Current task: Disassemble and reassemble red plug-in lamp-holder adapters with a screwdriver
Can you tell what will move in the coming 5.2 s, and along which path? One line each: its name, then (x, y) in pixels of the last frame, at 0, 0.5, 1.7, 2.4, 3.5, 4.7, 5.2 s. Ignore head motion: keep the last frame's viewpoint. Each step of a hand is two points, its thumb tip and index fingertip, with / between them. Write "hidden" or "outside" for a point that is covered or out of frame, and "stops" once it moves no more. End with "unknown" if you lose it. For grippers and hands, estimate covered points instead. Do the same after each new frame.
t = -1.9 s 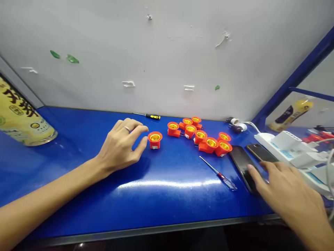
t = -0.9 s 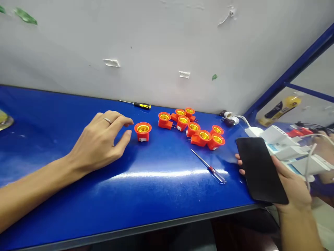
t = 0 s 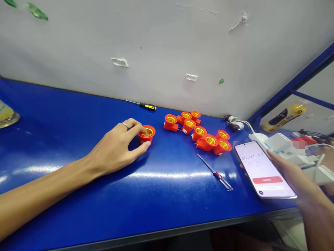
smartphone with timer screen: (264, 169) (264, 177) stops
clear and red handled screwdriver: (216, 174) (216, 174) (231, 186) (220, 168) (207, 166) (213, 152) (199, 158)
red lamp-holder adapter: (147, 135) (145, 135) hidden (150, 125) stops
red lamp-holder adapter: (171, 123) (171, 123) (174, 123) (198, 176) (199, 173) (199, 175) (195, 171)
left hand: (148, 142)/(146, 136) (149, 144)/(145, 136) (178, 124)/(177, 116) (205, 190)/(201, 165) (202, 185)/(198, 169) (203, 188)/(198, 174) (200, 181)/(189, 170)
right hand: (260, 149)/(247, 152) (257, 148)/(246, 153) (232, 187)/(231, 185) (301, 126)/(271, 162) (222, 133)/(230, 151) (213, 124)/(206, 139) (212, 113)/(203, 124)

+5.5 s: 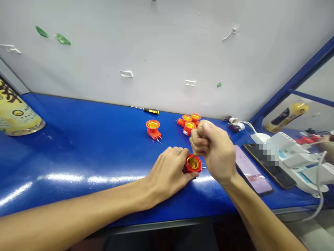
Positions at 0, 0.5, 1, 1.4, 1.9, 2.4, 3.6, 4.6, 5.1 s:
clear and red handled screwdriver: (195, 156) (202, 146) (203, 149) (203, 151) (204, 154) (207, 154) (218, 146) (201, 160) (206, 159)
red lamp-holder adapter: (193, 165) (184, 151) (173, 130) stops
red lamp-holder adapter: hidden hidden (211, 143) (199, 161) (199, 165) (200, 165) (199, 164) (198, 172) (197, 170)
left hand: (196, 171)/(189, 164) (188, 155)/(177, 153) (183, 140)/(179, 122) (210, 176)/(193, 156) (200, 175)/(196, 164) (200, 173)/(197, 161) (198, 168)/(197, 161) (200, 180)/(204, 167) (199, 177)/(205, 160)
right hand: (201, 121)/(207, 140) (219, 116)/(212, 134) (217, 134)/(218, 139) (206, 168)/(216, 177) (214, 124)/(224, 152) (214, 118)/(223, 146) (219, 118)/(210, 127) (202, 154)/(218, 150) (216, 154)/(212, 158)

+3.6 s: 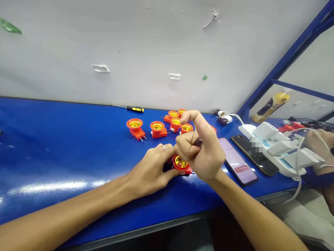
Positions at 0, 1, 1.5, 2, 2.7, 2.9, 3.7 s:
clear and red handled screwdriver: (194, 146) (182, 161) (188, 158) (190, 155) (190, 155) (189, 156) (185, 159)
red lamp-holder adapter: (182, 165) (183, 171) (182, 170) (183, 169) (183, 171) stops
left hand: (182, 168)/(182, 160) (184, 180)/(188, 166) (183, 178)/(190, 159) (184, 177)/(189, 159) (184, 179)/(189, 162) (184, 181)/(186, 170) (181, 180)/(191, 161)
right hand: (193, 115)/(186, 125) (182, 155)/(199, 149) (198, 153)/(194, 157) (202, 145)/(182, 145) (198, 147)/(179, 148) (200, 157)/(186, 170) (183, 129)/(176, 130)

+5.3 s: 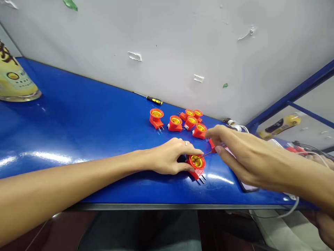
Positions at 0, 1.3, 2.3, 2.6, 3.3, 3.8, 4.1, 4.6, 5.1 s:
clear and red handled screwdriver: hidden (219, 158) (215, 166) (216, 168) (210, 155) (207, 147) (215, 145) (207, 153) (231, 140)
red lamp-holder adapter: (197, 165) (197, 167) (196, 166) (196, 166) (196, 161) stops
left hand: (194, 170)/(205, 158) (196, 172)/(203, 158) (194, 169)/(203, 160) (194, 169)/(202, 160) (196, 166)/(192, 160) (199, 168)/(195, 157) (201, 170)/(193, 163) (195, 164)/(196, 153) (195, 164)/(197, 158)

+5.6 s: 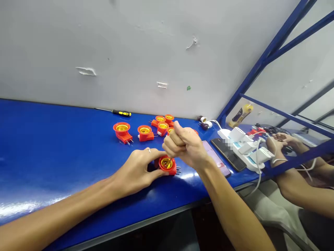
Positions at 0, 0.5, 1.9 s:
clear and red handled screwdriver: (171, 160) (171, 147) (171, 160)
right hand: (174, 123)/(184, 146) (167, 122)/(157, 143) (175, 150)/(164, 145)

